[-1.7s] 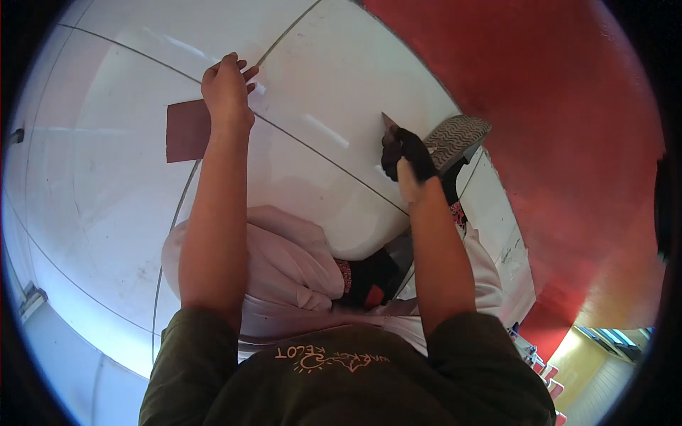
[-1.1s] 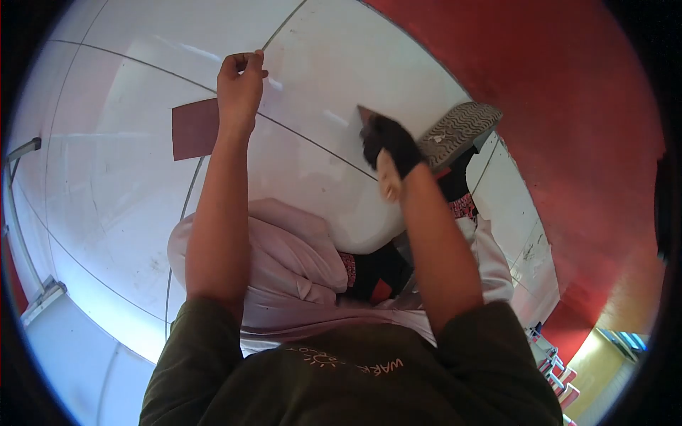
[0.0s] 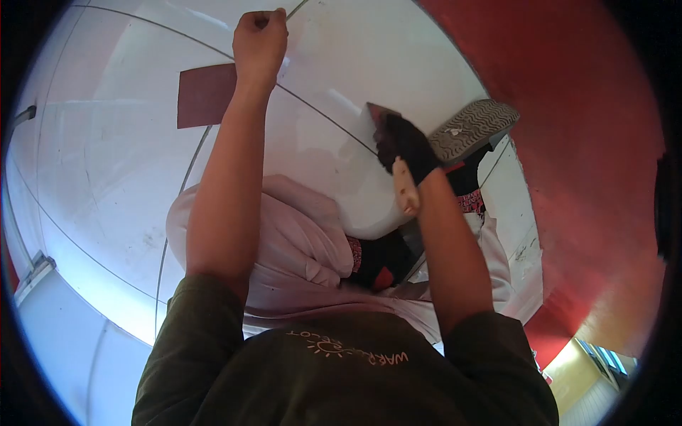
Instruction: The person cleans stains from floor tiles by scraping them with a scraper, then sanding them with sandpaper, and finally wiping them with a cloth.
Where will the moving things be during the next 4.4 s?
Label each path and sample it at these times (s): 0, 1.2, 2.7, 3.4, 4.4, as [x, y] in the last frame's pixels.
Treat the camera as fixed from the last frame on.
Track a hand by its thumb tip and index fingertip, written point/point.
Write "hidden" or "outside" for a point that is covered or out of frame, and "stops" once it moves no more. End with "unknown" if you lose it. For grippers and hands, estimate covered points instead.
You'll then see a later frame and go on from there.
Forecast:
metal scraper with wooden handle: [394, 152] [389, 140] [300, 208] [266, 170] [237, 158]
red checkered cloth: hidden hidden [478, 315] [523, 333] [352, 149]
left hand: [282, 11]/[276, 20] [296, 18]/[288, 26] [323, 182]/[321, 161] [258, 140]/[266, 128] [212, 133]/[216, 113]
right hand: [390, 98]/[381, 105] [391, 98]/[384, 107] [503, 284]/[507, 290] [521, 331]/[526, 317] [326, 175]/[326, 137]

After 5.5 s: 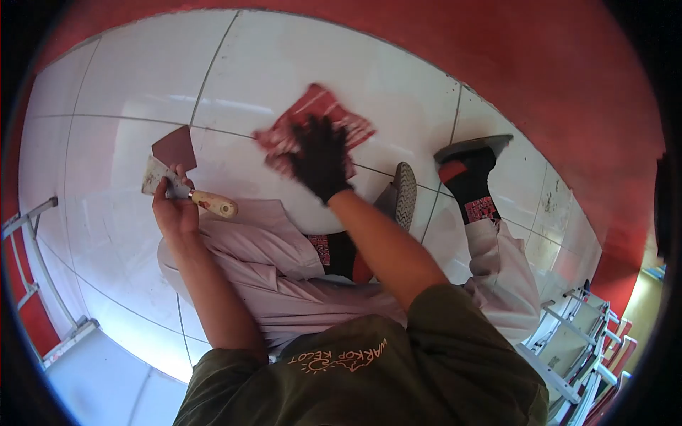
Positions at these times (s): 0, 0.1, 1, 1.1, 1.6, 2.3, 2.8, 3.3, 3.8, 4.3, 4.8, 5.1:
metal scraper with wooden handle: [186, 193] [187, 192] [199, 187] [199, 182] [197, 183] [198, 189] [197, 188] [190, 192] [235, 242] [391, 193] [395, 181] [378, 179]
red checkered cloth: [314, 130] [368, 112] [223, 65] [235, 41] [409, 70] [382, 68] [537, 161] [579, 255] [534, 226] [509, 169] [479, 151] [497, 131]
left hand: [162, 180]/[168, 168] [164, 179]/[169, 166] [175, 169]/[181, 161] [175, 162]/[182, 155] [173, 165]/[180, 158] [178, 169]/[184, 161] [179, 168]/[184, 160] [162, 178]/[171, 162] [190, 224]/[194, 179] [401, 158]/[387, 142] [407, 158]/[396, 148] [388, 168]/[372, 152]
right hand: [291, 153]/[299, 122] [341, 121]/[358, 96] [207, 90]/[207, 65] [216, 61]/[217, 39] [412, 63]/[416, 53] [362, 87]/[365, 65] [541, 152]/[541, 161] [592, 256]/[590, 238] [528, 217]/[540, 203] [490, 168]/[496, 161] [461, 161]/[465, 146] [485, 130]/[480, 125]

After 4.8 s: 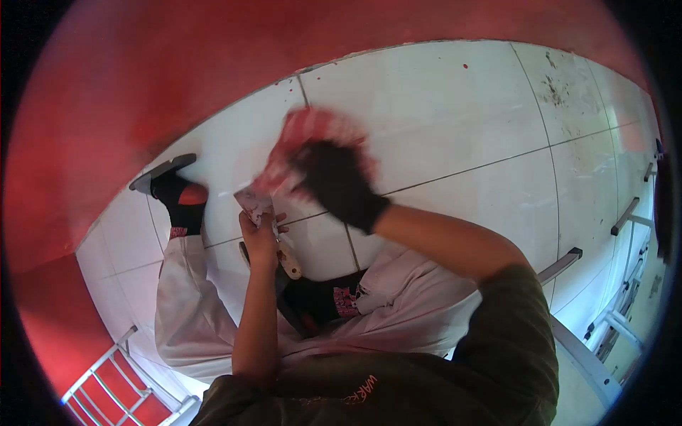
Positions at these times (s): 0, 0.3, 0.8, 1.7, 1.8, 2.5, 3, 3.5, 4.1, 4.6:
metal scraper with wooden handle: [272, 234] [273, 234] [278, 234] [271, 250] [276, 245] [290, 230] [338, 236] [506, 176] [520, 165] [417, 168]
red checkered cloth: [314, 149] [348, 91] [576, 195] [487, 190] [485, 181] [565, 224] [536, 239] stops
left hand: [266, 210]/[259, 205] [274, 220]/[257, 215] [282, 219]/[256, 212] [267, 232]/[248, 224] [274, 227]/[255, 219] [286, 213]/[267, 202] [323, 224]/[307, 201] [323, 213]/[278, 195] [326, 213]/[278, 192] [219, 240]/[218, 226]
right hand: [311, 173]/[307, 152] [343, 100]/[339, 98] [591, 199]/[595, 193] [481, 217]/[488, 192] [477, 206]/[479, 182] [558, 225]/[574, 230] [380, 256]/[403, 197] [495, 176]/[493, 164] [513, 170]/[516, 165] [416, 176]/[413, 157]

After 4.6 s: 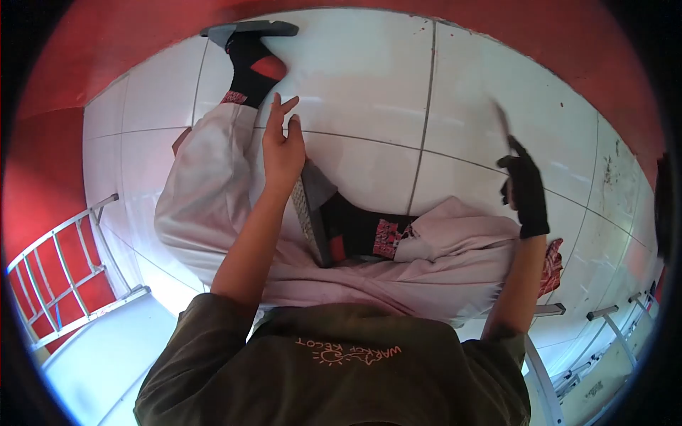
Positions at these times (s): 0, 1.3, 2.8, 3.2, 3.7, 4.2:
metal scraper with wooden handle: [510, 154] [412, 156] [405, 144] [403, 146] [403, 134] [404, 133]
left hand: [297, 118]/[304, 103] [395, 134]/[409, 120] [407, 121]/[420, 112] [400, 123]/[418, 111] [390, 114]/[415, 103] [392, 113]/[418, 103]
right hand: [510, 160]/[509, 145] [418, 136]/[411, 135] [409, 132]/[410, 124] [405, 136]/[407, 125] [391, 153]/[405, 133] [391, 146]/[405, 133]

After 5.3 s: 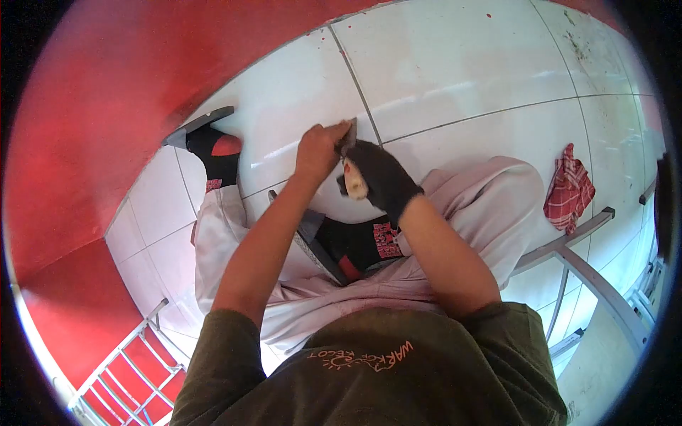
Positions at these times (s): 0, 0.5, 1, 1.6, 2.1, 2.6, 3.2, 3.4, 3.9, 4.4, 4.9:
metal scraper with wooden handle: [348, 160] [406, 156] [397, 137] [426, 138] [433, 97] [426, 89] [431, 93] [432, 94] [427, 100] [419, 65] [415, 75]
left hand: [337, 141]/[349, 121] [383, 139]/[391, 124] [382, 121]/[389, 111] [405, 137]/[410, 115] [335, 131]/[308, 116] unknown
right hand: [344, 158]/[343, 154] [406, 166]/[403, 151] [404, 139]/[394, 130] [430, 152]/[414, 125] [429, 96]/[416, 82] [418, 89]/[411, 78] [422, 89]/[423, 79] [431, 93]/[413, 78] [427, 90]/[412, 78] [413, 65]/[394, 56] [406, 65]/[404, 57]

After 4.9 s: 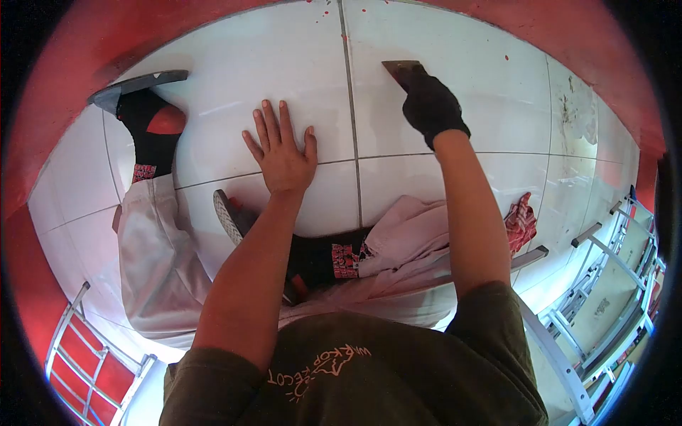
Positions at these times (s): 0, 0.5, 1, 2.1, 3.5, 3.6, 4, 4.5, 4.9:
metal scraper with wooden handle: [418, 93] [445, 58] [437, 65] [442, 29] [452, 36] [456, 36] [421, 43] [418, 39] [416, 23]
right hand: [415, 80]/[412, 67] [444, 59]/[426, 41] [439, 58]/[419, 40] [445, 30]/[418, 8] [459, 36]/[430, 10] [456, 34]/[430, 10] [419, 35]/[394, 11] [407, 22]/[394, 12] [397, 6]/outside

